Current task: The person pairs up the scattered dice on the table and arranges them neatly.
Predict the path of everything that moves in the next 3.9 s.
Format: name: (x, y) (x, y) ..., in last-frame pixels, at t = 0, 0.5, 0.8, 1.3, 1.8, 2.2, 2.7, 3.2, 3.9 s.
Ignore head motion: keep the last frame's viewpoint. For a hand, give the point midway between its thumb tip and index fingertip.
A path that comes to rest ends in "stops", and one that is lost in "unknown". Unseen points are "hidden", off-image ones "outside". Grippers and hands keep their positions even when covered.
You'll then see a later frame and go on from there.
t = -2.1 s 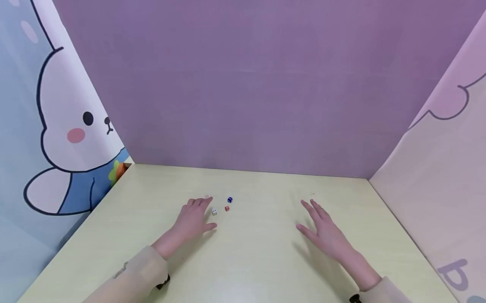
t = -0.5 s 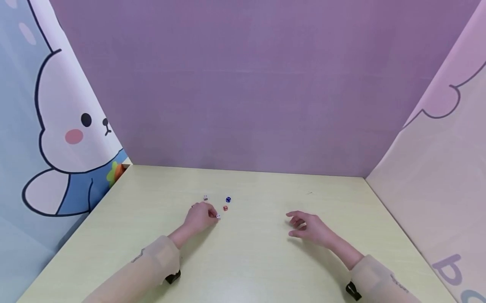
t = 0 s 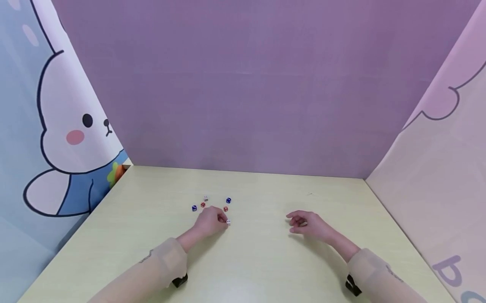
white die: (229, 222) (240, 223) (248, 223) (262, 223) (277, 223) (285, 225) stops
left hand: (225, 225) (237, 226) (245, 226) (259, 227) (273, 228) (281, 228) (283, 228) (275, 227) (227, 194)

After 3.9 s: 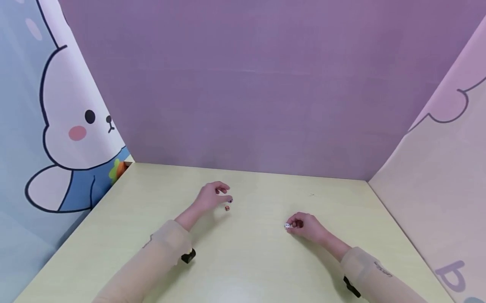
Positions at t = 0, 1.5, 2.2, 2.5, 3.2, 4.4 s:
white die: hidden (212, 196) (220, 203) (220, 204) (220, 213) (227, 222)
left hand: (229, 194) (209, 198) (218, 205) (220, 207) (219, 215) (226, 226)

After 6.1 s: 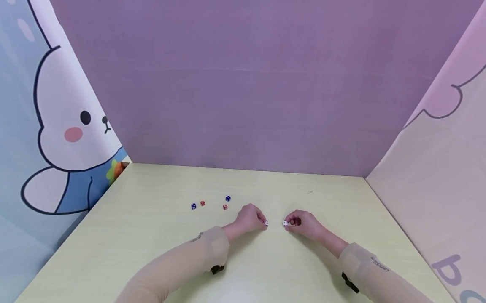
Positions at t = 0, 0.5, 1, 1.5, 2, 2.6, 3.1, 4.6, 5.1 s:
white die: (266, 222) (274, 222) (279, 222) stops
blue die: (228, 199) (228, 199) (228, 199) (228, 199) (228, 199) (228, 199) (228, 199) (232, 199) (244, 202)
left hand: (265, 227) (273, 226) (277, 227) (279, 227) (275, 226) (245, 202) (228, 195) (231, 201) (242, 204)

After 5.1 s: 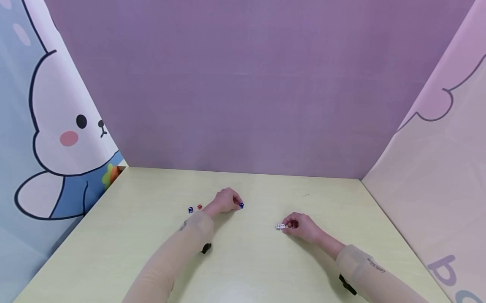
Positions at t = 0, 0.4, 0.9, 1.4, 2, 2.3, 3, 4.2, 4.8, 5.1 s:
blue die: (241, 205) (246, 209) (249, 216) (252, 224) (260, 235) (268, 239) (281, 239) (284, 236) stops
left hand: (240, 207) (245, 212) (247, 219) (251, 227) (259, 238) (266, 242) (279, 243) (274, 239) (261, 241) (243, 232)
right hand: (282, 230) (282, 229) (282, 229) (283, 229) (289, 231) (290, 234) (286, 238) stops

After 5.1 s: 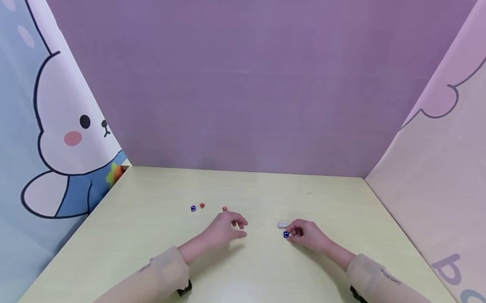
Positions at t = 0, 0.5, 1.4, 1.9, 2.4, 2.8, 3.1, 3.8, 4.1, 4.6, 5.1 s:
blue die: (193, 208) (193, 208) (193, 208) (193, 210) (198, 216) (204, 219) (209, 220) (227, 221) (234, 223) (246, 226) (259, 232)
left hand: (245, 231) (214, 213) (189, 210) (190, 213) (195, 219) (201, 222) (206, 224) (225, 225) (231, 226) (244, 230) (256, 236)

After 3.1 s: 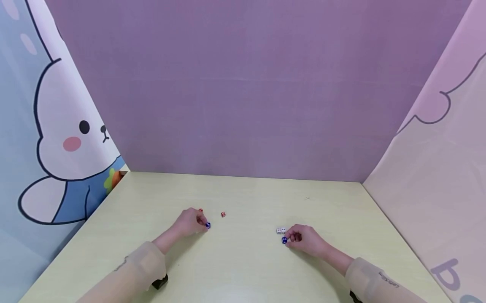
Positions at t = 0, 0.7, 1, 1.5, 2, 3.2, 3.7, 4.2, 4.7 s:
blue die: (208, 225) (226, 226) (232, 227) (245, 231) (258, 236) (278, 237) stops
left hand: (204, 228) (223, 230) (229, 231) (242, 235) (255, 241) (275, 242) (276, 242) (275, 241) (249, 221)

